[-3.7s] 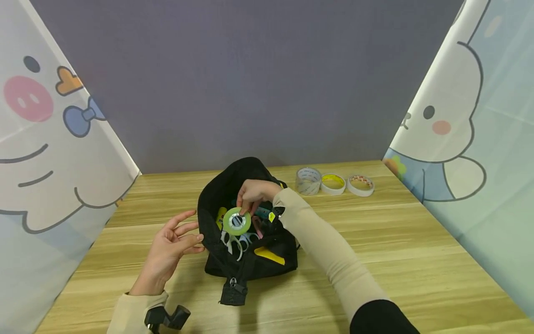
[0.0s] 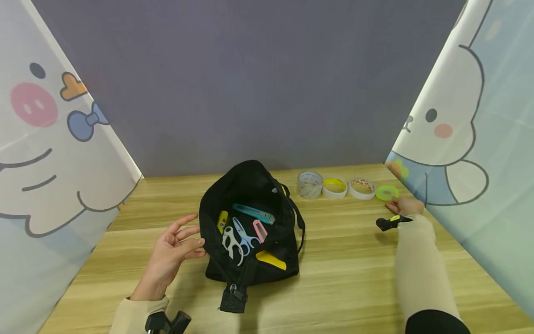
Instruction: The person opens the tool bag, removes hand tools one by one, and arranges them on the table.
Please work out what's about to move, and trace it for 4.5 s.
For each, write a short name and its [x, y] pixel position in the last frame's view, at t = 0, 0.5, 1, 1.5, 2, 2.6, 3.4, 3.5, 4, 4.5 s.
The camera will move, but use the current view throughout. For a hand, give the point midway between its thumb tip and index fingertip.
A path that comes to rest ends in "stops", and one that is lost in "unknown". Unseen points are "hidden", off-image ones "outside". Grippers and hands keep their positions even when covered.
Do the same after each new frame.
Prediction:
teal utility knife: [254, 213] [254, 213] [254, 213] [254, 213] [254, 213] [251, 211] [250, 215] [249, 214] [242, 208] [244, 201]
right hand: [397, 198] [384, 185] [328, 161] [264, 162] [232, 189] [246, 212] [252, 218] [252, 215] [242, 211] [245, 202]

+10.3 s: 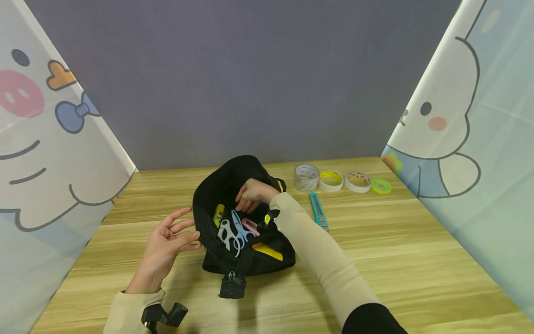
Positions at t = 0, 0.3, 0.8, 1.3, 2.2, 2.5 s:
pink utility knife: [252, 226] [252, 226] [251, 225] [249, 216] [250, 194] [265, 183]
right hand: [233, 207] [242, 220] [247, 226] [238, 208] [240, 174] [258, 161]

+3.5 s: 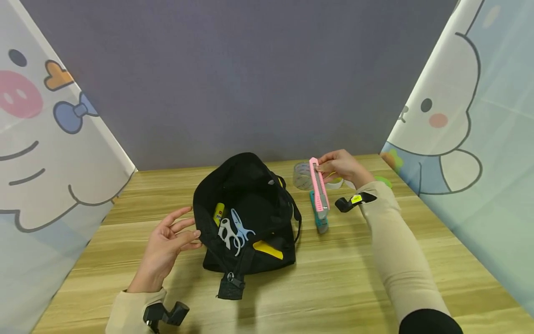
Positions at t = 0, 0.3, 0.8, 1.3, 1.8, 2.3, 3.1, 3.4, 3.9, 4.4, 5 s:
pink utility knife: [319, 187] [329, 193] [335, 207] [332, 215] stops
right hand: [317, 167] [327, 175] [334, 191] [330, 202] [330, 204] [322, 183] [260, 173] [235, 182] [229, 211] [235, 226] [240, 222]

